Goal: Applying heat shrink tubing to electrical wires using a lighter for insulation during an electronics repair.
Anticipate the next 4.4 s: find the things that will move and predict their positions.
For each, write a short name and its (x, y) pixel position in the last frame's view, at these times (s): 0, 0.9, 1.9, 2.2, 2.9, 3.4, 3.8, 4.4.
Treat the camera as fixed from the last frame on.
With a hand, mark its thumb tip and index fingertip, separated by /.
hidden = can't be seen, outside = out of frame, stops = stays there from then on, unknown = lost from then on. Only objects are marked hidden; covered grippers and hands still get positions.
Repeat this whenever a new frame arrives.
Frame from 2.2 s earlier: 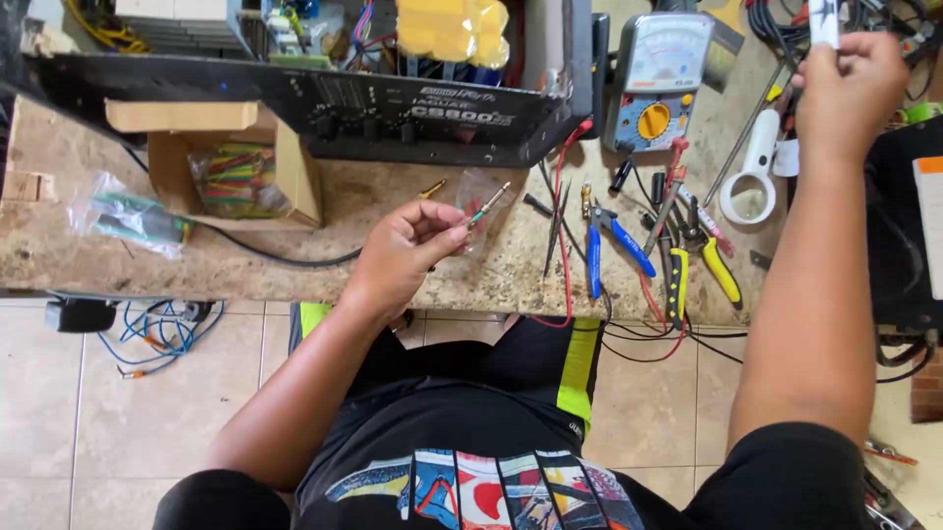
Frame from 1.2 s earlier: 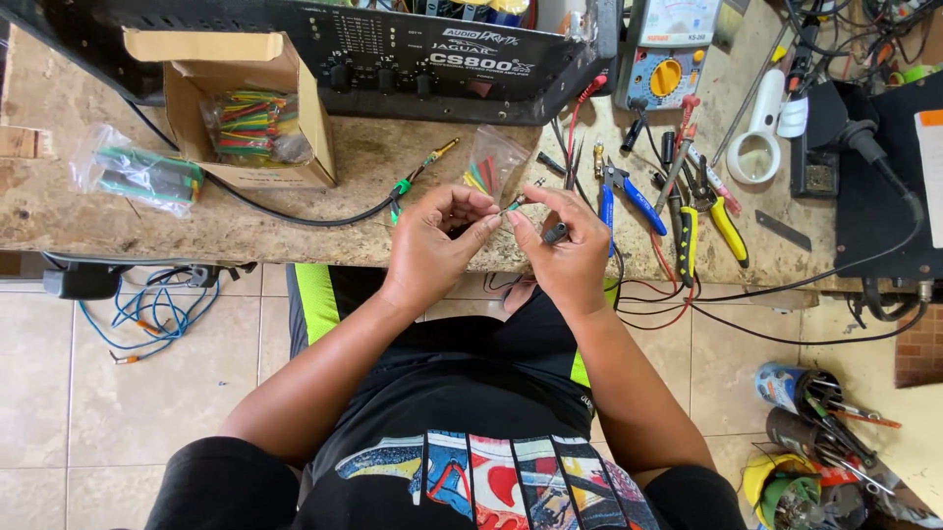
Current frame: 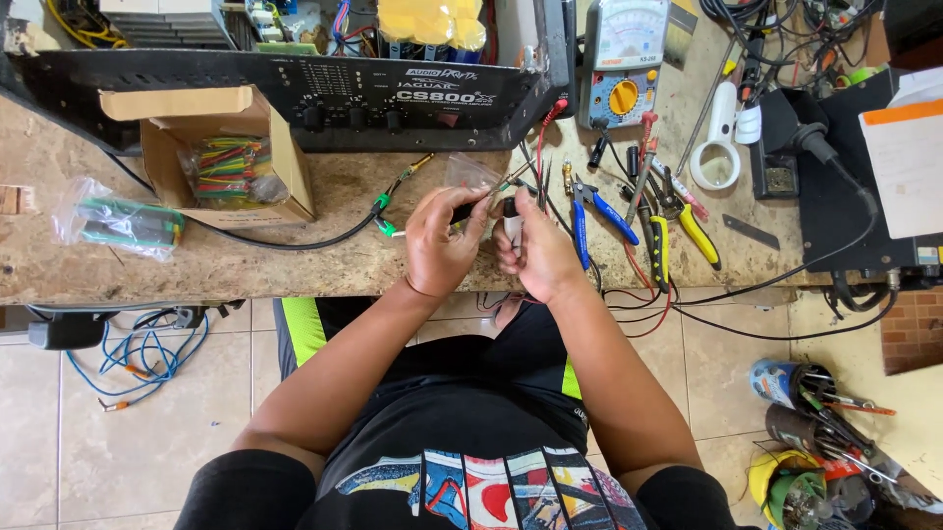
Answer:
white lighter with black top: (511, 225) (512, 215) (510, 214) (507, 211) (506, 212) (507, 214) (537, 209) (546, 207)
left hand: (487, 199)/(480, 194) (486, 188)/(474, 189) (480, 186)/(465, 186) (485, 190)/(469, 189) (485, 191)/(469, 190) (483, 191)/(469, 190) (473, 193)/(461, 193) (477, 212)/(489, 201)
right hand: (523, 191)/(491, 215) (519, 184)/(499, 219) (517, 177)/(499, 213) (512, 183)/(497, 215) (513, 183)/(496, 215) (513, 184)/(495, 215) (543, 201)/(517, 188) (522, 194)/(517, 185)

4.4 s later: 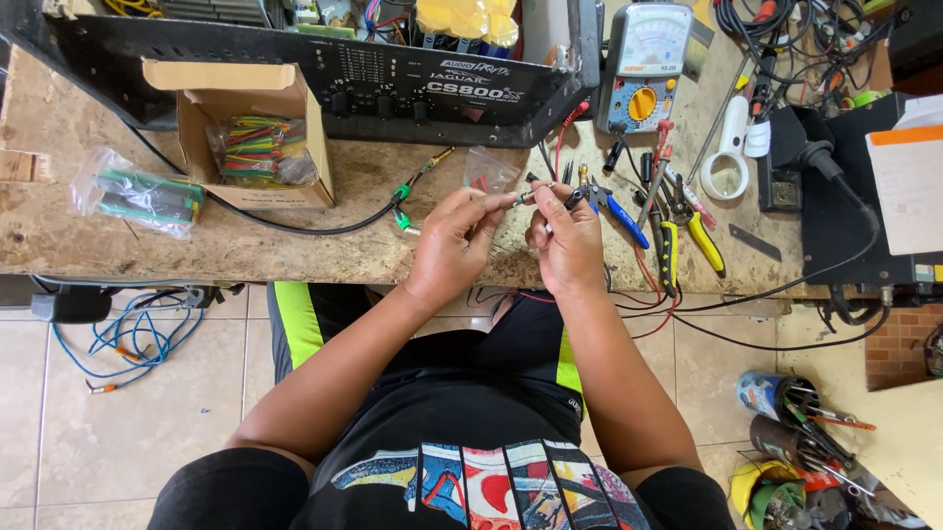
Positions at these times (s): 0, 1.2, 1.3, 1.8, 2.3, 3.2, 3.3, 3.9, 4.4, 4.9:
white lighter with black top: (564, 208) (582, 203) (584, 199) (576, 198) (564, 214) (558, 218) (558, 214) (547, 209) (544, 195) (558, 186)
short jack plug lead with heat shrink sleeve: (516, 200) (508, 209) (510, 209) (496, 213) (487, 224) (488, 227) (488, 225) (484, 221) (486, 214) (507, 202)
left hand: (502, 207)/(515, 197) (485, 226)/(491, 219) (484, 229)/(489, 223) (486, 227)/(476, 223) (493, 231)/(475, 223) (497, 239)/(484, 214) (494, 237)/(485, 214) (483, 230)/(484, 240) (469, 223)/(479, 207) (501, 211)/(505, 200)
right hand: (542, 193)/(537, 184) (546, 197)/(545, 189) (547, 196)/(546, 187) (537, 195)/(535, 186) (523, 213)/(523, 201) (519, 219)/(517, 206) (517, 217)/(516, 204) (504, 210)/(505, 202) (505, 203)/(503, 193) (519, 191)/(521, 180)

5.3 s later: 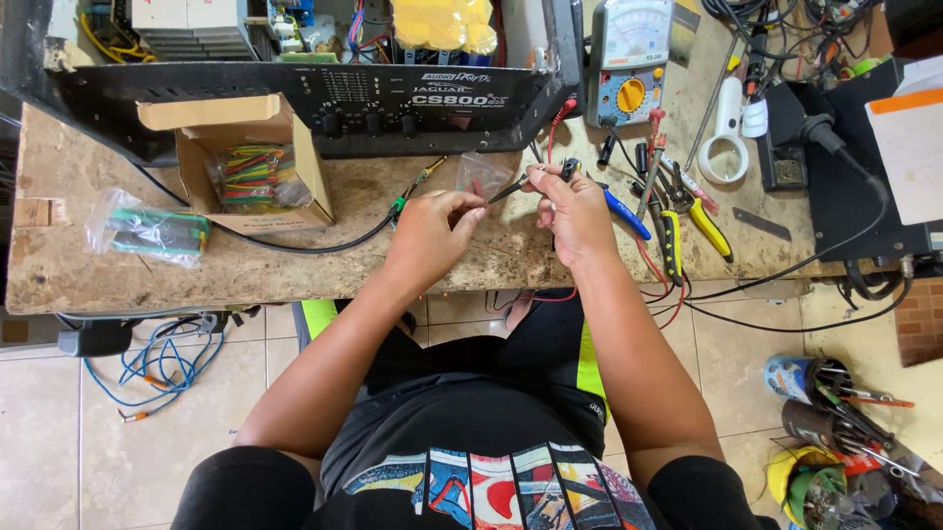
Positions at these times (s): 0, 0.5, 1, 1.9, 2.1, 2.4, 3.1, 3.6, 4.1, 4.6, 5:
white lighter with black top: (564, 175) (489, 168) (480, 164) (502, 168) (502, 169) (460, 222) (488, 216) (496, 267) (496, 268) (511, 139) (500, 126)
short jack plug lead with heat shrink sleeve: (505, 191) (434, 184) (426, 190) (442, 190) (439, 189) (422, 193) (453, 204) (483, 221) (477, 220) (463, 146) (448, 117)
left hand: (480, 211)/(485, 202) (413, 212)/(417, 207) (405, 227)/(405, 222) (415, 227)/(425, 220) (417, 221)/(421, 212) (396, 201)/(400, 195) (422, 222)/(427, 218) (458, 230)/(461, 224) (448, 234)/(450, 231) (443, 174)/(440, 166) (431, 157)/(428, 152)
right hand: (535, 175)/(533, 170) (459, 161)/(457, 156) (453, 160)/(450, 154) (470, 156)/(467, 147) (472, 153)/(466, 144) (466, 185)/(439, 223) (477, 187)/(463, 191) (509, 236)/(480, 266) (503, 235)/(469, 244) (468, 128)/(472, 109) (477, 104)/(473, 108)

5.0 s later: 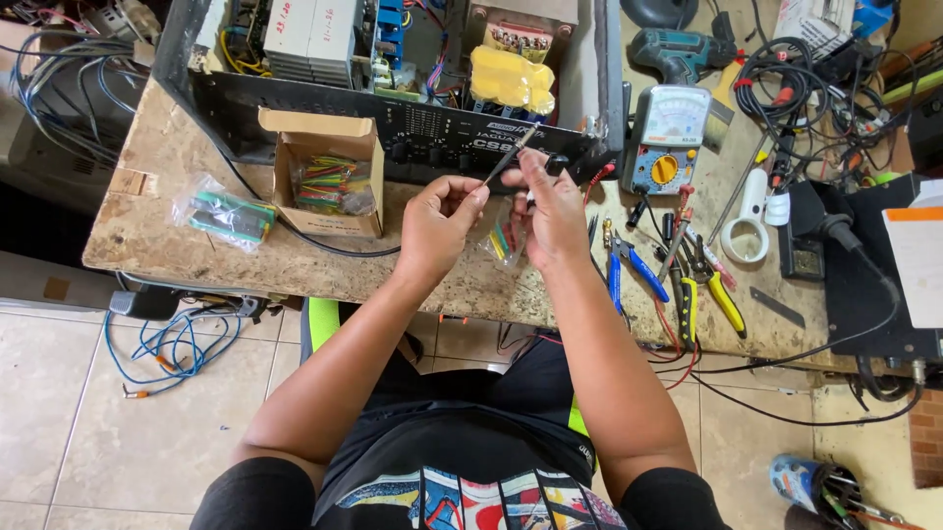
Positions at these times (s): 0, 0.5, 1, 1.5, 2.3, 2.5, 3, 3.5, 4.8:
white lighter with black top: (547, 177) (499, 234) (493, 237) (498, 230) (501, 227) (498, 228) (495, 228) (494, 229) (536, 217)
short jack plug lead with heat shrink sleeve: (502, 162) (508, 192) (506, 198) (503, 200) (503, 198) (502, 199) (504, 201) (503, 204) (506, 225)
left hand: (482, 193)/(480, 188) (486, 195)/(487, 194) (479, 201)/(479, 200) (476, 204)/(477, 203) (478, 202)/(478, 202) (477, 203)/(478, 202) (479, 205)/(481, 204) (479, 207)/(481, 205) (489, 250)/(486, 246)
right hand: (531, 155)/(526, 158) (515, 204)/(483, 234) (503, 214)/(483, 238) (510, 211)/(490, 229) (514, 210)/(494, 225) (511, 207)/(490, 226) (504, 209)/(485, 230) (504, 208)/(485, 230) (526, 195)/(519, 197)

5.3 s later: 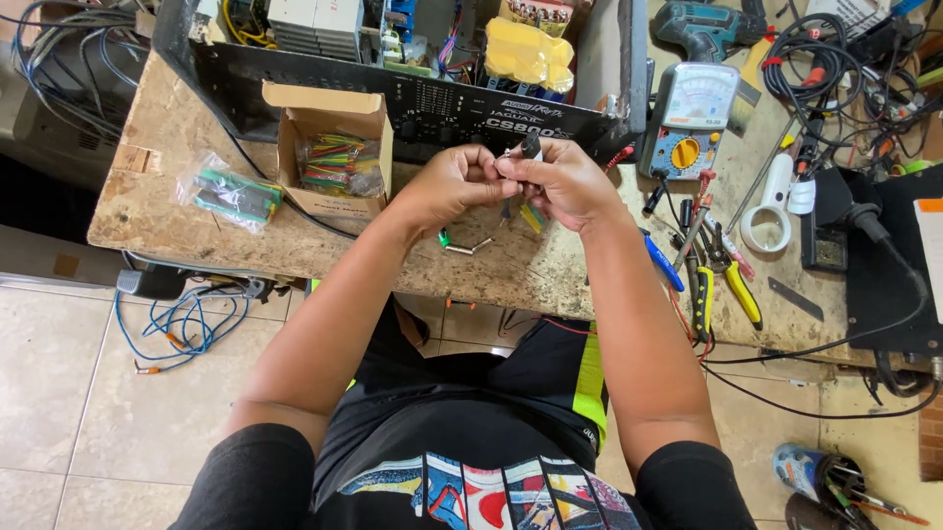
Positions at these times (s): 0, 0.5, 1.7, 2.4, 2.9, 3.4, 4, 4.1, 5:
white lighter with black top: (529, 153) (547, 184) (490, 203) (491, 208) (482, 211) (465, 224) stops
short jack plug lead with heat shrink sleeve: (505, 184) (487, 181) (466, 177) (458, 188) (449, 202) (460, 190) stops
left hand: (517, 190)/(498, 176) (497, 171)/(500, 165) (441, 174)/(438, 167) (442, 194)/(443, 183) (441, 211)/(439, 200) (439, 197)/(435, 188) (437, 195)/(437, 193) (439, 196)/(441, 194) (436, 201)/(434, 191)
right hand: (502, 169)/(510, 161) (507, 192)/(515, 183) (497, 163)/(462, 187) (467, 184)/(471, 197) (452, 195)/(462, 207) (467, 200)/(451, 226) (462, 202)/(445, 227) stops

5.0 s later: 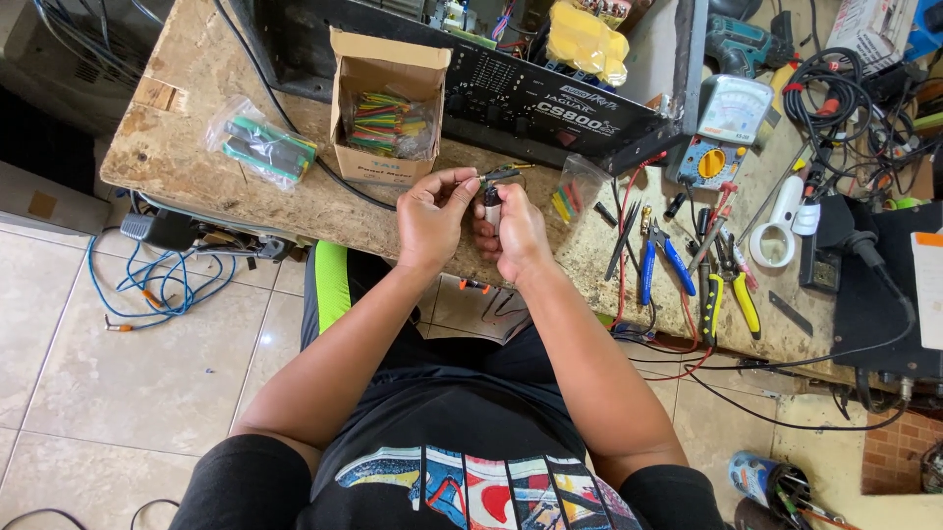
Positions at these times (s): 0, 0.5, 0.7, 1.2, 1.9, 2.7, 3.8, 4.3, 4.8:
white lighter with black top: (492, 208) (497, 208) (501, 207) (504, 208) (500, 227) (497, 217) (497, 217) (494, 233) (496, 220)
right hand: (495, 186)/(474, 210) (504, 186)/(482, 209) (512, 185)/(487, 209) (515, 186)/(489, 208) (515, 208)/(483, 219) (509, 197)/(489, 225) (510, 200)/(486, 225) (506, 205)/(484, 244) (507, 201)/(488, 230)

